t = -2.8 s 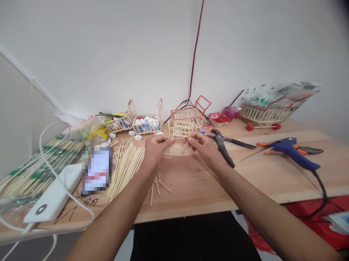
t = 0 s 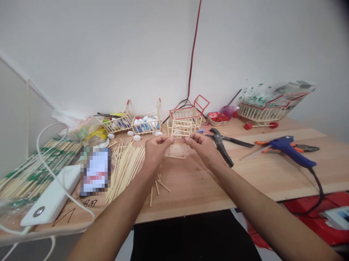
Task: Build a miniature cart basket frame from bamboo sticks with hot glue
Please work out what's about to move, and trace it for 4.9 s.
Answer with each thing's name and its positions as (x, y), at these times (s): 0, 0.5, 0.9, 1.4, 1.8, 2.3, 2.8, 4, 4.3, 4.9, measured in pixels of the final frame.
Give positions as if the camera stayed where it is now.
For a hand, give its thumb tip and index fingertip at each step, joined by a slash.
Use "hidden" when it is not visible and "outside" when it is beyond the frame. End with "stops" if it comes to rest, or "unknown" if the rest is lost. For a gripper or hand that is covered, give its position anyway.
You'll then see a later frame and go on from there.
small bamboo stick frame: (179, 140) (179, 140) (180, 141) (180, 141) (181, 141) (181, 142) (183, 143) (181, 147) stops
left hand: (176, 138)/(173, 140) (176, 138)/(173, 139) (176, 138)/(173, 140) (177, 140)/(174, 140) (177, 141)/(174, 141) (172, 137)/(168, 136) (172, 138)/(172, 135) (175, 137)/(172, 142) (162, 132)/(159, 145) unknown
right hand: (184, 138)/(187, 142) (186, 136)/(184, 140) (186, 137)/(187, 141) (186, 137)/(189, 143) (185, 139)/(189, 144) (186, 138)/(189, 145) (187, 139)/(191, 147) stops

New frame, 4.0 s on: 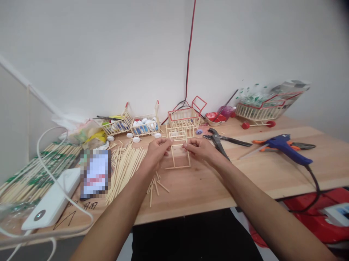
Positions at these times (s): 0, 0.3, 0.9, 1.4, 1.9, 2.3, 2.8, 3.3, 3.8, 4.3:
left hand: (174, 138)/(171, 143) (160, 133)/(158, 147) unknown

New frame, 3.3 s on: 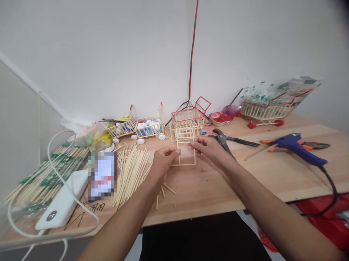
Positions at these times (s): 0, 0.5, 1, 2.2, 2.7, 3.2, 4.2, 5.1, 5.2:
left hand: (184, 149)/(181, 153) (183, 149)/(181, 153) (183, 148)/(180, 153) (168, 141)/(167, 146) (176, 146)/(177, 139) (180, 148)/(181, 141) (180, 146)/(181, 141) (183, 148)/(180, 147) (182, 147)/(179, 149)

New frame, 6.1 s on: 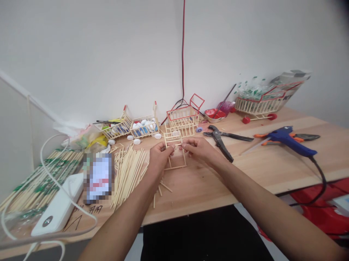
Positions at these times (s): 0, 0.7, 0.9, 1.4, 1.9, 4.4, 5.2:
blue hot glue gun: (284, 136) (284, 136) (284, 136) (284, 136) (284, 136) (283, 136) (276, 134)
left hand: (177, 146)/(174, 147) (174, 148)/(172, 148) (174, 146)/(173, 149) (172, 146)/(173, 150) (172, 145)/(172, 150) (169, 143)/(170, 146) (168, 144)/(170, 146)
right hand: (182, 146)/(181, 149) (183, 142)/(185, 146) (183, 143)/(184, 148) (183, 144)/(184, 149) (182, 144)/(184, 148) (283, 137)/(291, 133) (272, 140)/(287, 135)

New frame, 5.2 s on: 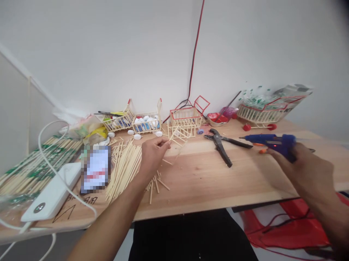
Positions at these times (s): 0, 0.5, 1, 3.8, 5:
blue hot glue gun: (275, 143) (228, 144) (212, 156) (203, 159) (203, 160)
right hand: (271, 149)/(286, 145) (223, 150)/(218, 152) (204, 164)/(203, 163) (201, 167)/(202, 177) (201, 166)/(201, 174)

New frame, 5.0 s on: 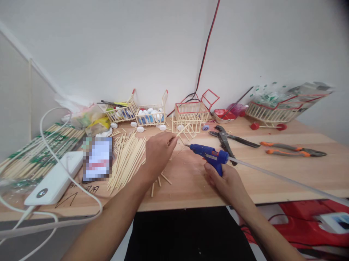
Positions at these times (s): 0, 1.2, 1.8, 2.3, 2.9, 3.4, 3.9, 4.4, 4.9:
blue hot glue gun: (210, 156) (211, 155) (209, 156) (210, 155) (211, 155) (212, 155) (213, 155) (215, 154) (252, 146)
right hand: (206, 163)/(205, 171) (206, 163)/(208, 173) (205, 163)/(207, 174) (206, 163)/(206, 173) (205, 163)/(208, 174) (206, 163)/(212, 177) (207, 162)/(214, 179) (207, 161)/(216, 178) (241, 154)/(245, 153)

